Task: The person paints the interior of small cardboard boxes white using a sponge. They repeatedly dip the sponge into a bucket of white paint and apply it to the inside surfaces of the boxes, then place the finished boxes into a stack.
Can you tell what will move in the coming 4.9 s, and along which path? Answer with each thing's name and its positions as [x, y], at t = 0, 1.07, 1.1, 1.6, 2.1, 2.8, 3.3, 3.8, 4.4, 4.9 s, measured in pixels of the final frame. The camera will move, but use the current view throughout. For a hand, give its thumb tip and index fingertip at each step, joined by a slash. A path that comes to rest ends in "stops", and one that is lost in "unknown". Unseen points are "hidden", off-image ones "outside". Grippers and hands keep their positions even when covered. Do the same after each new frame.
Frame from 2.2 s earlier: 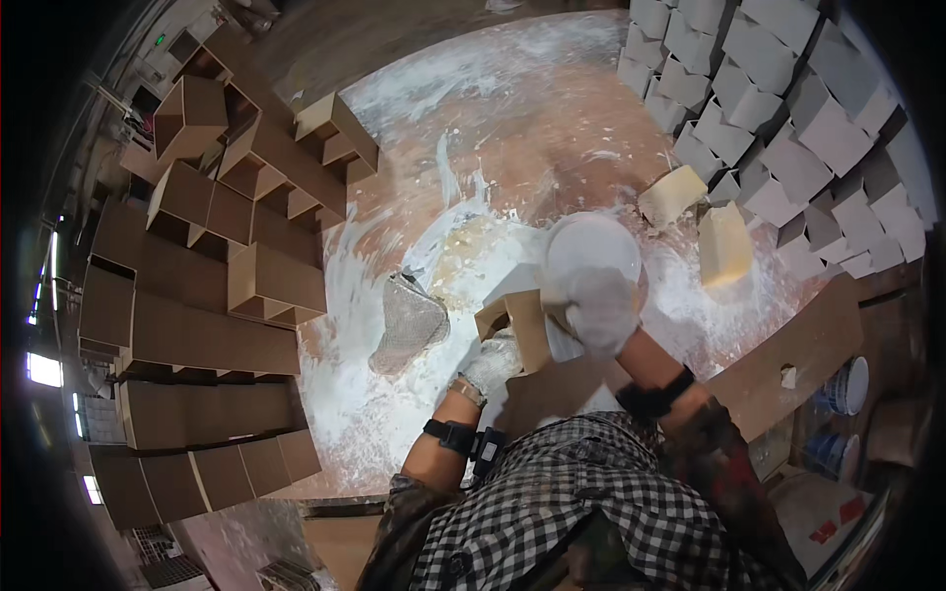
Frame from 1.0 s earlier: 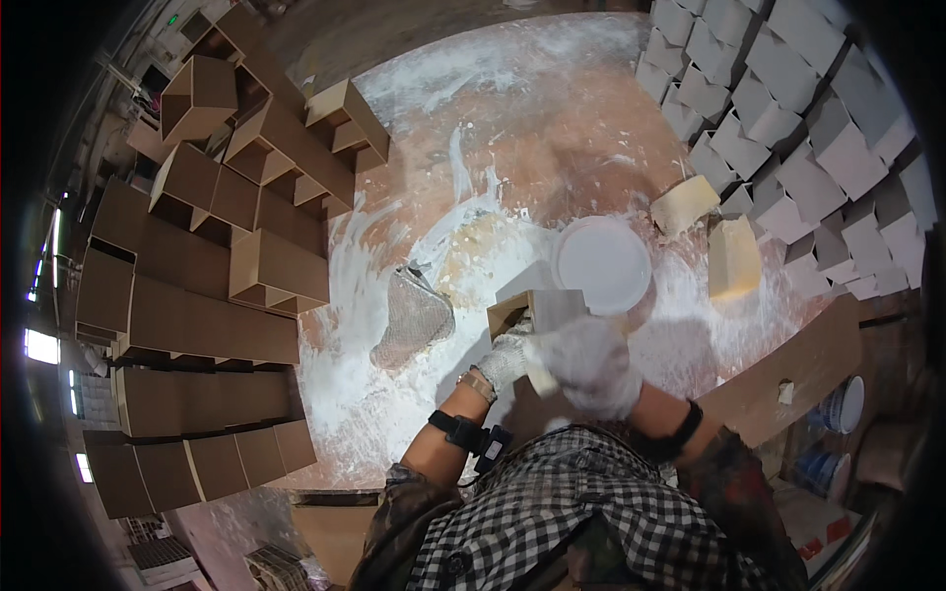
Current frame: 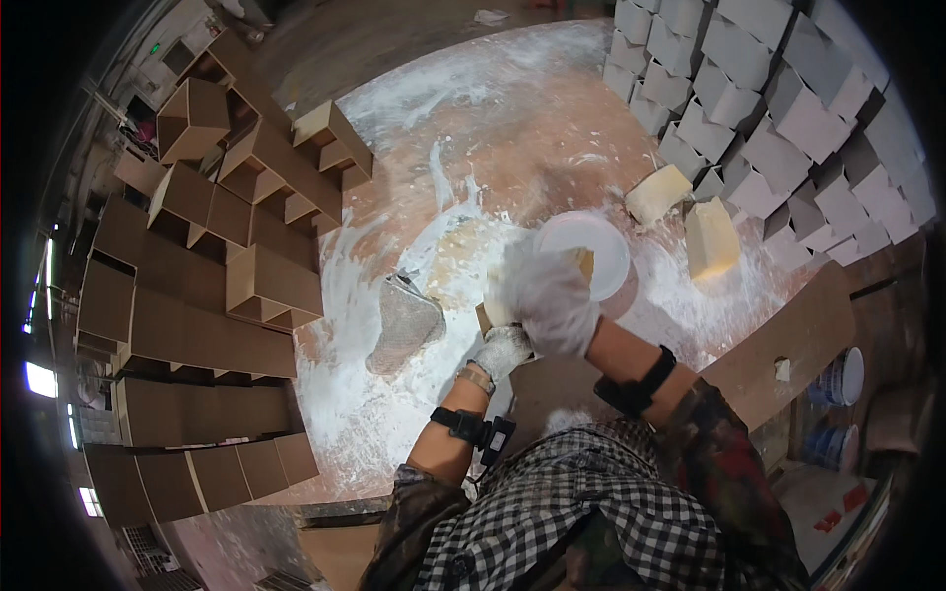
small open brown box, partly painted white: [514, 325] [532, 321] [530, 321] [514, 325] [522, 318] [521, 352] [536, 369] [525, 356] [526, 336] [526, 340]
paint-soaked yellow sponge: [535, 290] [584, 369] [586, 373] [550, 274] [572, 276] [593, 343] [555, 310] [562, 422] [559, 303] [580, 301]
left hand: [527, 338]/[532, 322] [527, 347]/[528, 336] [524, 348]/[525, 336] [524, 349]/[523, 337] [523, 348]/[525, 334] [512, 349]/[524, 330] [523, 387]/[528, 373] [511, 385]/[518, 371] [532, 362]/[538, 341] [523, 367]/[524, 355]
right hand: [519, 304]/[502, 294] [566, 381]/[551, 373] [566, 377]/[551, 368] [514, 288]/[517, 274] [572, 285]/[572, 261] [595, 346]/[589, 327] [537, 309]/[529, 276] [563, 421]/[551, 401] [563, 305]/[555, 286] [569, 305]/[563, 293]

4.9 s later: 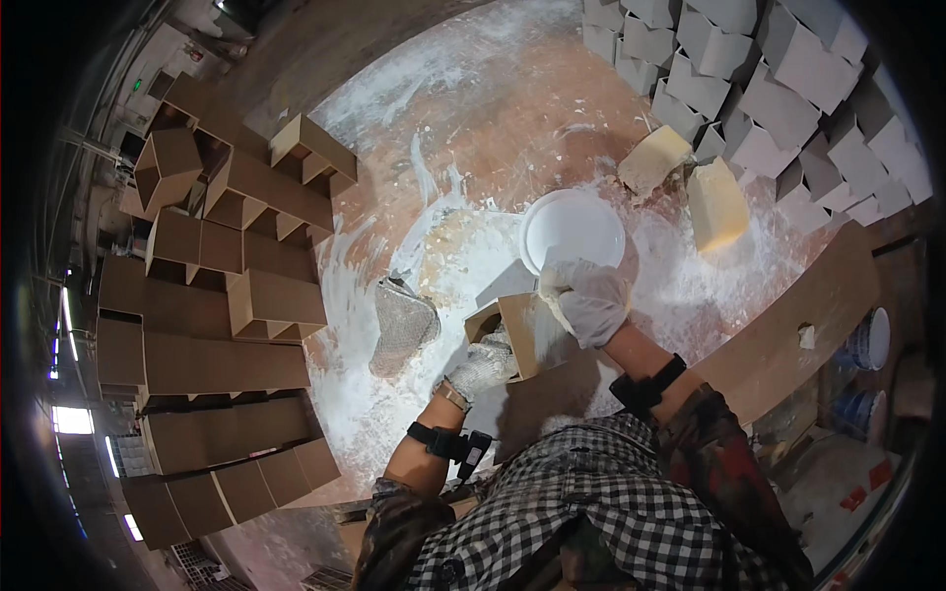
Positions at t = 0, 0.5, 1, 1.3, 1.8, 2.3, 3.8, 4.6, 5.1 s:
paint-soaked yellow sponge: [568, 291] [580, 295] [572, 289] [553, 330] [554, 323] [558, 364] [566, 369] [536, 395] [518, 403]
left hand: [520, 361]/[521, 348] [522, 354]/[524, 335] [526, 356]/[528, 322] [529, 352]/[526, 321] [529, 352]/[528, 327] [534, 354]/[536, 327] [507, 361]/[513, 348] stops
right hand: [555, 297]/[548, 284] [576, 307]/[566, 300] [558, 298]/[554, 293] [546, 320]/[541, 306] [540, 323]/[531, 309] [541, 365]/[542, 358] [562, 377]/[540, 364] [533, 397]/[508, 381] [494, 409]/[486, 400]

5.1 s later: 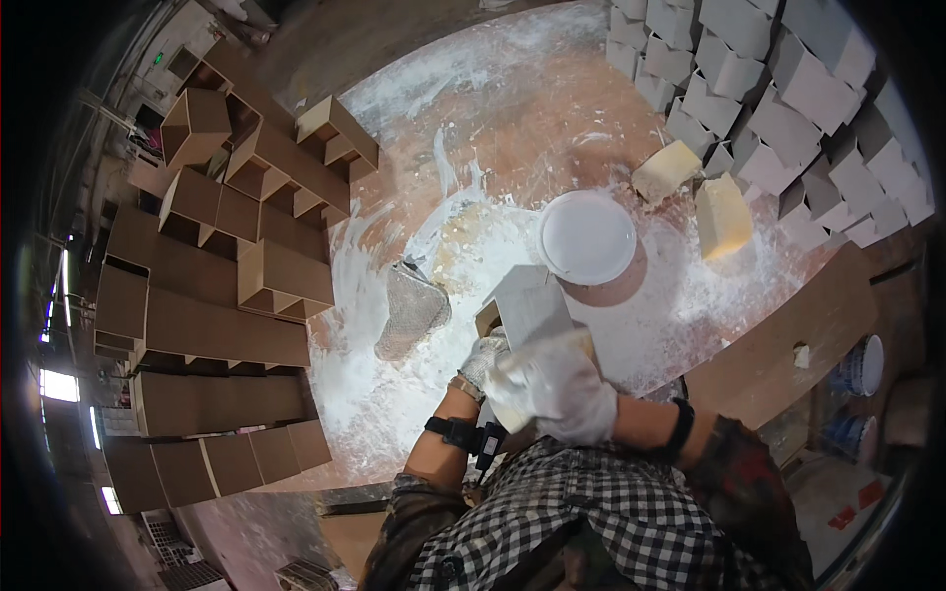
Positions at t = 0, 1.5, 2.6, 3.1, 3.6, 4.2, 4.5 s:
small open brown box, partly painted white: [526, 318] [494, 327] [522, 324] [523, 325] [521, 327] [521, 326] [532, 317]
paint-soaked yellow sponge: [529, 384] [528, 321] [585, 299] [570, 294] [559, 305] [552, 291] [563, 337]
left hand: [517, 353]/[523, 343] [506, 333]/[511, 318] [528, 339]/[528, 324] [541, 336]/[540, 322] [536, 335]/[536, 325] [541, 339]/[535, 334] [536, 343]/[535, 331]
right hand: [504, 388]/[497, 379] [536, 327]/[528, 293] [577, 309]/[558, 293] [548, 306]/[545, 293] [545, 309]/[534, 300] [534, 311]/[528, 292] [542, 342]/[529, 324]

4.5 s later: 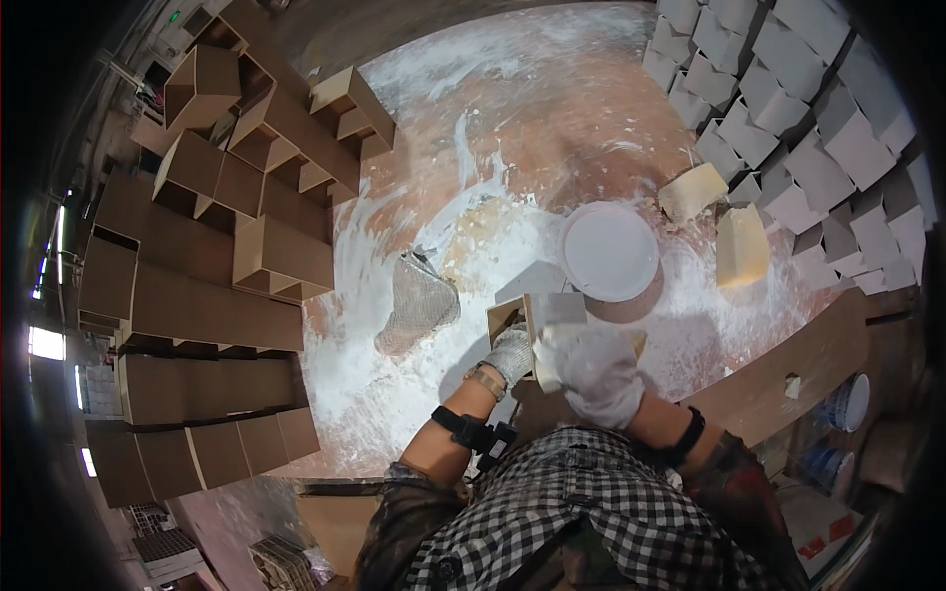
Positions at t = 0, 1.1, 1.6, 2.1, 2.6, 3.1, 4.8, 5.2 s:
paint-soaked yellow sponge: [576, 358] [587, 380] [590, 384] [594, 343] [577, 333] [577, 315] [568, 362] [578, 295]
left hand: [537, 349]/[536, 336] [549, 353]/[544, 328] [547, 346]/[545, 325] [549, 342]/[542, 321] [550, 331]/[542, 309] [562, 349]/[559, 318] [535, 350]/[529, 334] [546, 345]/[544, 328]
right hand: [554, 361]/[543, 341] [560, 387]/[555, 372] [572, 396]/[553, 374] [581, 354]/[566, 324] [550, 354]/[545, 344] [567, 347]/[544, 322] [549, 363]/[540, 349] [563, 307]/[552, 295]

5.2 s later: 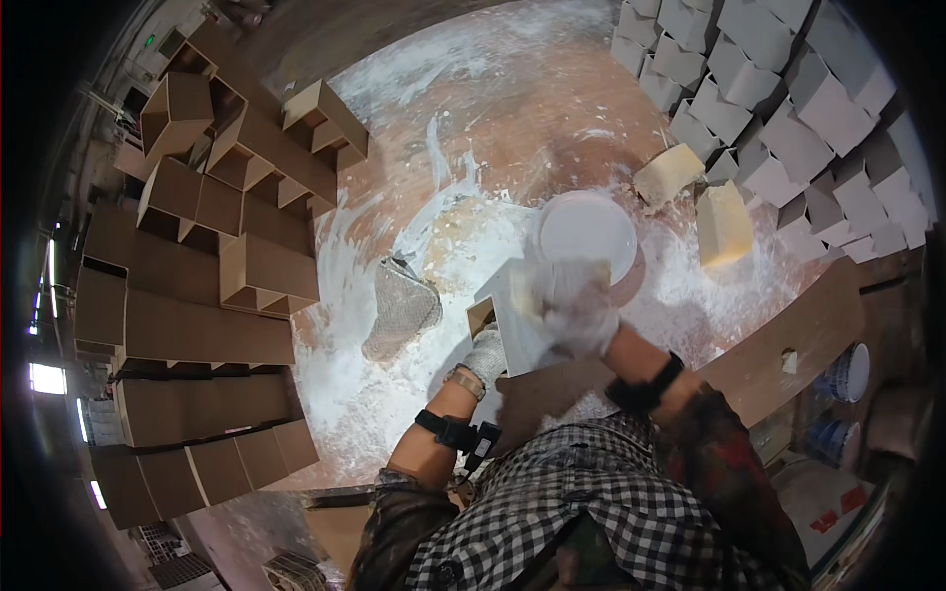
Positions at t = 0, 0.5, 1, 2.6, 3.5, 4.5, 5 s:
small open brown box, partly painted white: [517, 329] [515, 331] [508, 334] [512, 316] [507, 325] [531, 306] [535, 300]
paint-soaked yellow sponge: [556, 287] [532, 265] [529, 307] [535, 340] [558, 326] [537, 397] [640, 314]
left hand: [534, 340]/[531, 323] [522, 342]/[521, 323] [520, 336]/[519, 327] [513, 327]/[504, 309] [526, 352]/[521, 332] [543, 321]/[545, 308] [545, 319]/[545, 308]
right hand: [542, 300]/[530, 289] [526, 264]/[516, 246] [519, 331]/[500, 307] [521, 350]/[505, 324] [546, 342]/[529, 321] [545, 399]/[535, 386] [621, 317]/[622, 300]

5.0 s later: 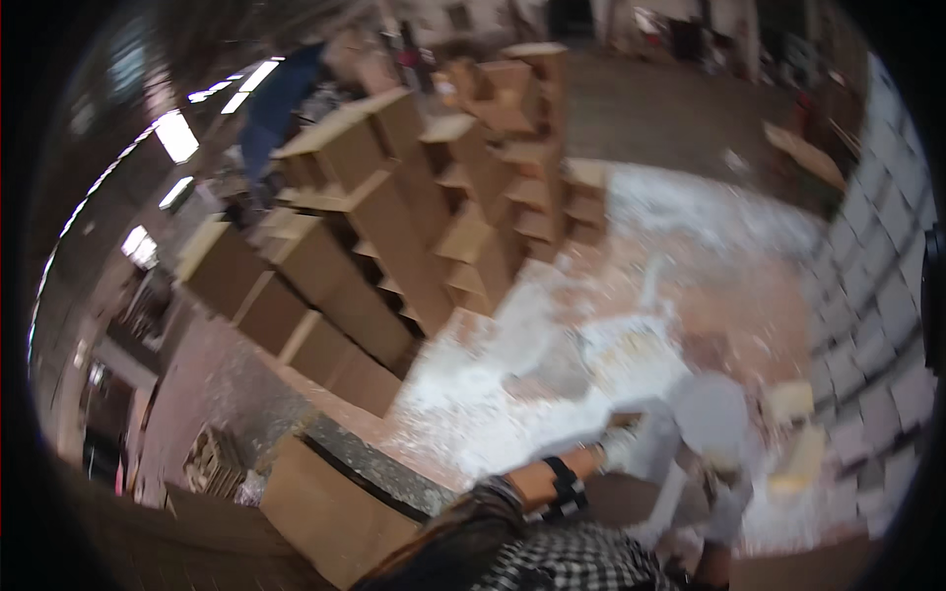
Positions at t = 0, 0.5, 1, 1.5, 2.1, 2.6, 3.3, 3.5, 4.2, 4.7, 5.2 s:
small open brown box, partly painted white: [639, 440] [619, 443] [622, 440] [621, 431] [619, 450] [631, 433] [629, 437] [622, 439] [617, 437] [619, 438] [606, 435]
paint-soaked yellow sponge: [720, 476] [692, 506] [684, 445] [636, 461] [678, 488] [675, 468] [697, 444] [674, 469] [675, 440] [680, 434] [667, 434]
left hand: [636, 458]/[640, 450] [610, 439]/[620, 435] [618, 452]/[628, 440] [621, 455]/[625, 445] [614, 447]/[625, 439] [623, 457]/[634, 442] [626, 455]/[637, 438] [623, 455]/[634, 436] [624, 456]/[630, 442] [627, 453]/[627, 428] [616, 452]/[621, 438]
right hand: [709, 471]/[714, 461] [712, 489]/[720, 479] [688, 431]/[693, 419] [629, 468]/[625, 446] [683, 476]/[696, 458] [656, 465]/[660, 451] [682, 435]/[680, 434] [663, 463]/[660, 458] [656, 438]/[663, 433] [662, 428]/[665, 418] [652, 430]/[653, 419]

